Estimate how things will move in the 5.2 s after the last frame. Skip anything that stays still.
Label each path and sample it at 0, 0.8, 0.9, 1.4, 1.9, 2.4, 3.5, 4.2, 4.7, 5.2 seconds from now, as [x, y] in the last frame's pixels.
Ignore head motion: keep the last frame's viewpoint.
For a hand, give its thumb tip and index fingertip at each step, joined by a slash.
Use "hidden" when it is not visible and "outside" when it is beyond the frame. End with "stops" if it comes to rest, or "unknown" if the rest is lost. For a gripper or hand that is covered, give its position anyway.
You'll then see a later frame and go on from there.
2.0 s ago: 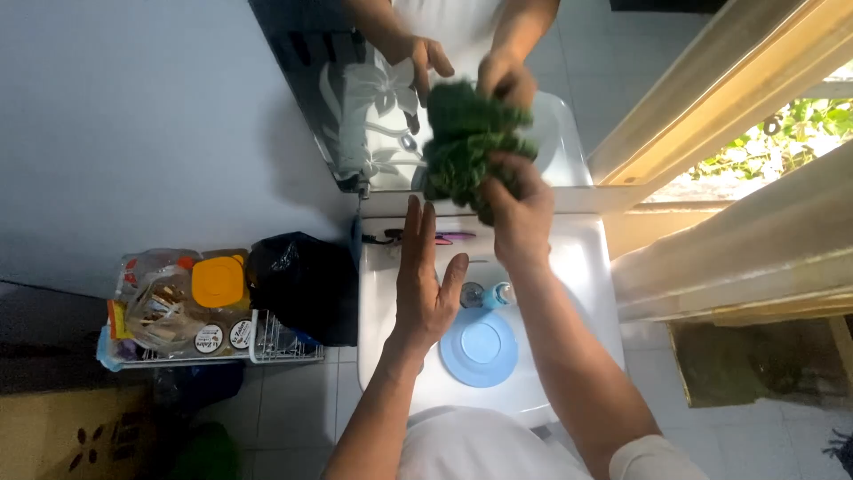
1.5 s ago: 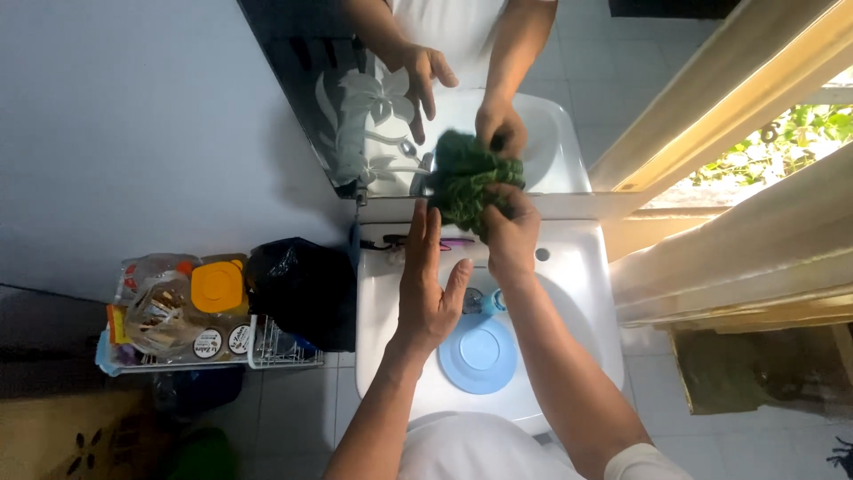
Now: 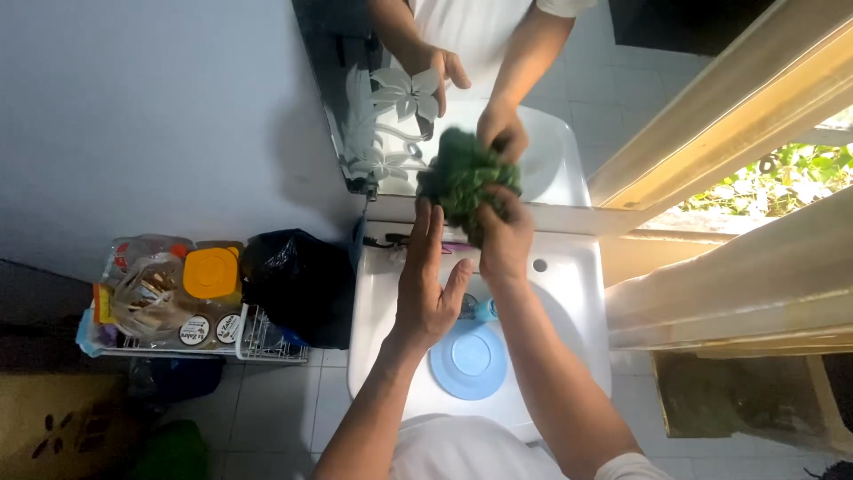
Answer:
green cloth: [468, 185] [487, 191] [503, 164] [488, 192] [483, 202] [492, 195] [499, 189] [505, 198] [506, 188] [514, 163]
left hand: [468, 260]/[435, 205] [480, 269]/[452, 212] [478, 267]/[452, 211] [477, 267]/[452, 212] [478, 266]/[452, 208] [488, 257]/[463, 203] [487, 257]/[470, 202] [495, 254]/[481, 197] [496, 260]/[483, 202] [499, 255]/[487, 196]
right hand: [482, 207]/[485, 189] [496, 208]/[500, 191] [515, 184]/[521, 166] [501, 208]/[506, 193] [494, 216]/[497, 203] [503, 212]/[507, 196] [514, 204]/[517, 191] [520, 210]/[521, 197] [518, 207]/[521, 193] [528, 188]/[534, 173]

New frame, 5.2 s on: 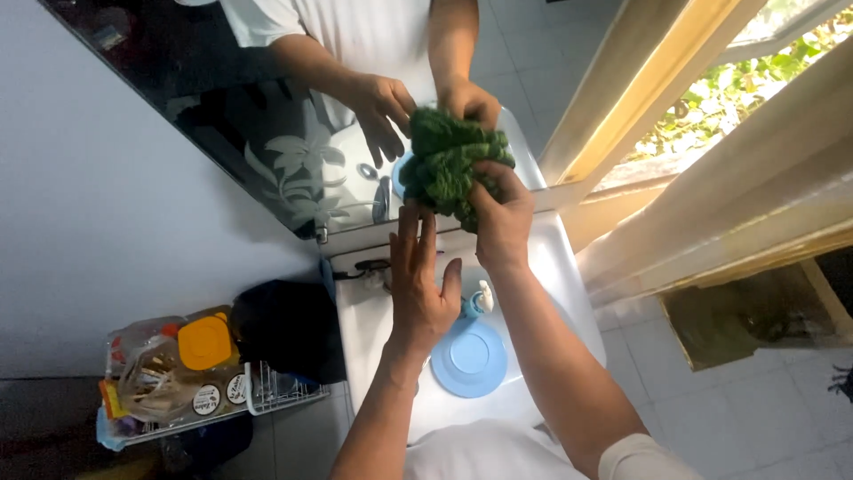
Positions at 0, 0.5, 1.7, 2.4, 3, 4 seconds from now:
green cloth: [453, 167] [443, 165] [457, 178] [467, 166] [469, 180] [482, 175]
left hand: [456, 262]/[427, 211] [454, 264]/[424, 214] [470, 255]/[448, 200] [478, 254]/[460, 195] [484, 250]/[467, 195] [483, 248]/[465, 190]
right hand: [473, 187]/[476, 171] [460, 181]/[463, 166] [474, 194]/[475, 183] [482, 180]/[484, 166] [484, 198]/[484, 186] [501, 186]/[502, 175]

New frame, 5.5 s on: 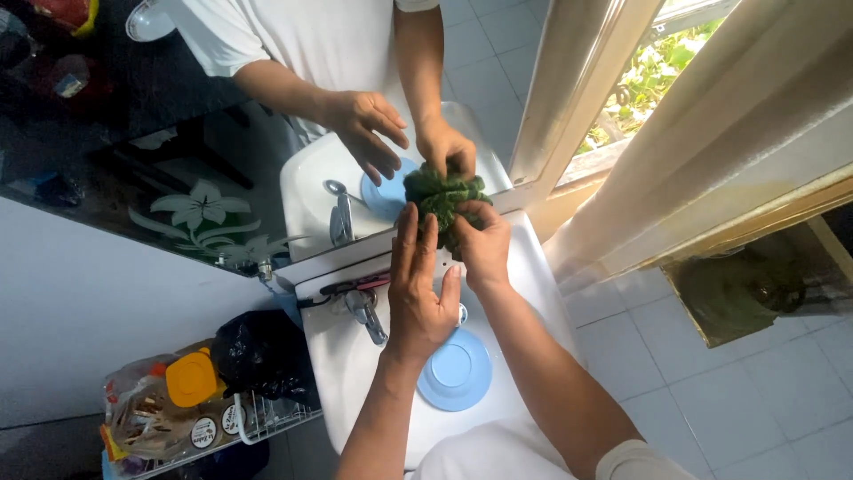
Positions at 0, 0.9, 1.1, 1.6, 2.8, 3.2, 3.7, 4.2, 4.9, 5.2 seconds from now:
green cloth: [444, 201] [427, 159] [424, 179] [412, 168] [408, 209] [404, 189] [405, 186] [400, 179] [406, 193] [407, 196]
left hand: [455, 269]/[428, 216] [448, 273]/[419, 214] [443, 273]/[413, 220] [438, 270]/[405, 215] [428, 284]/[395, 231] [425, 283]/[391, 228] [427, 279]/[393, 227] [426, 282]/[390, 229] [435, 282]/[400, 228] [425, 281]/[391, 227]
right hand: [455, 215]/[456, 206] [449, 174]/[449, 158] [442, 195]/[444, 184] [431, 188]/[432, 175] [415, 226]/[418, 217] [420, 209]/[423, 195] [421, 209]/[425, 192] [419, 201]/[422, 185] [420, 213]/[424, 197] [420, 215]/[422, 200]

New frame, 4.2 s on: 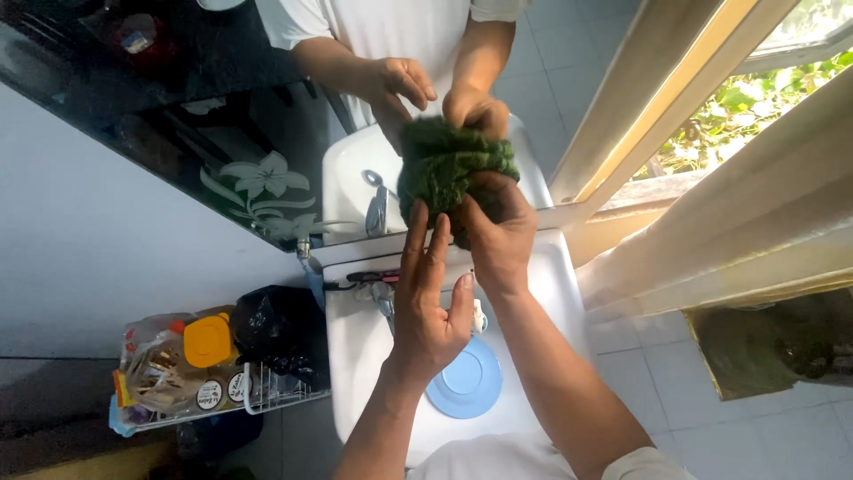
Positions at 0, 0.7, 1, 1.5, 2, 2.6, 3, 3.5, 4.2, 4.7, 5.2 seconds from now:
green cloth: [449, 171] [450, 186] [450, 190] [453, 202] [463, 192] [485, 159] [491, 178] [497, 197] [498, 190] [497, 192] [507, 167]
left hand: [464, 275]/[440, 217] [471, 277]/[447, 218] [460, 274]/[438, 216] [458, 273]/[434, 213] [464, 273]/[440, 214] [470, 268]/[452, 205] [477, 271]/[455, 209] [481, 267]/[456, 202] [481, 267]/[459, 207] [472, 268]/[445, 207] [472, 276]/[443, 214]
right hand: [465, 195]/[470, 180] [462, 208]/[467, 193] [461, 210]/[464, 196] [460, 219]/[465, 206] [474, 211]/[480, 198] [503, 181]/[509, 168] [503, 192]/[510, 181] [515, 207]/[519, 197] [511, 205]/[517, 195] [514, 203]/[522, 192] [528, 179]/[535, 165]

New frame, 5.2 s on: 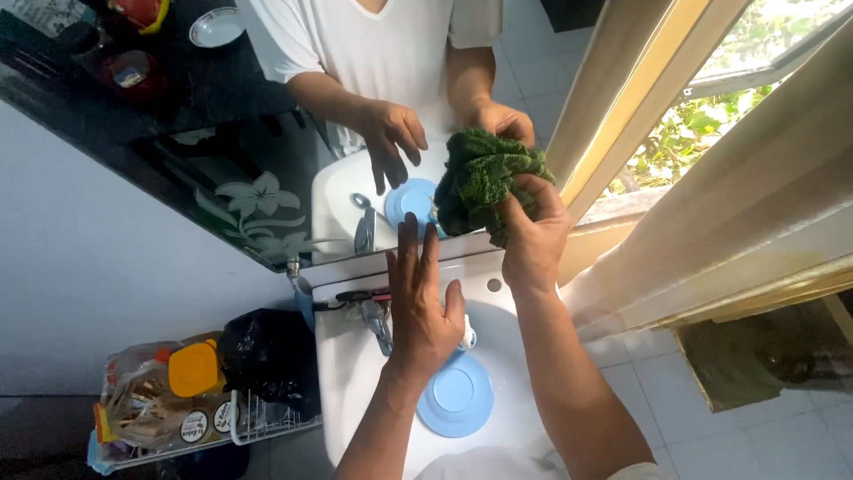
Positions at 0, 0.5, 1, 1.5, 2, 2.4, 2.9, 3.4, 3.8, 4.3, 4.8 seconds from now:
green cloth: [485, 179] [482, 177] [465, 188] [509, 194] [486, 208] [508, 149] [493, 190] [493, 202] [518, 160] [530, 157] [519, 206]
left hand: [456, 284]/[425, 225] [459, 282]/[432, 221] [458, 288]/[432, 227] [461, 289]/[436, 227] [478, 286]/[461, 224] [499, 276]/[489, 205] [490, 286]/[479, 224] [496, 291]/[485, 225] [512, 273]/[509, 205] [521, 275]/[524, 207] [510, 285]/[511, 226]
right hand: [505, 189]/[512, 176] [497, 192]/[505, 177] [478, 201]/[485, 189] [523, 198]/[529, 191] [493, 217]/[499, 212] [522, 176]/[532, 162] [503, 202]/[509, 193] [501, 212]/[507, 203] [531, 180]/[542, 167] [543, 177]/[552, 163] [532, 217]/[539, 209]

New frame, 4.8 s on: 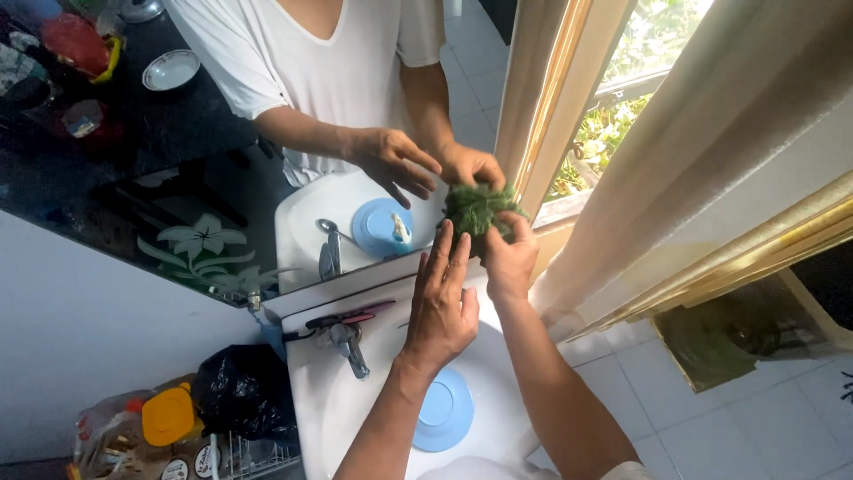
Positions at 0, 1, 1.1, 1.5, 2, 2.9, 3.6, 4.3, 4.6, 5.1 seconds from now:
green cloth: [478, 213] [505, 153] [506, 180] [508, 162] [504, 200] [526, 146] [492, 208] [484, 214] [493, 161] [478, 205]
left hand: [469, 290]/[463, 233] [490, 272]/[493, 211] [489, 275]/[490, 218] [496, 273]/[503, 212] [507, 272]/[511, 216] [512, 259]/[533, 198] [493, 279]/[507, 226] [475, 284]/[486, 229] [474, 273]/[482, 210] [470, 275]/[473, 217]
right hand: [492, 223]/[498, 214] [523, 168]/[533, 153] [518, 192]/[530, 179] [522, 174]/[534, 160] [522, 209]/[526, 201] [543, 160]/[557, 141] [506, 221]/[515, 210] [495, 229]/[504, 217] [505, 183]/[519, 165] [487, 219]/[494, 208]

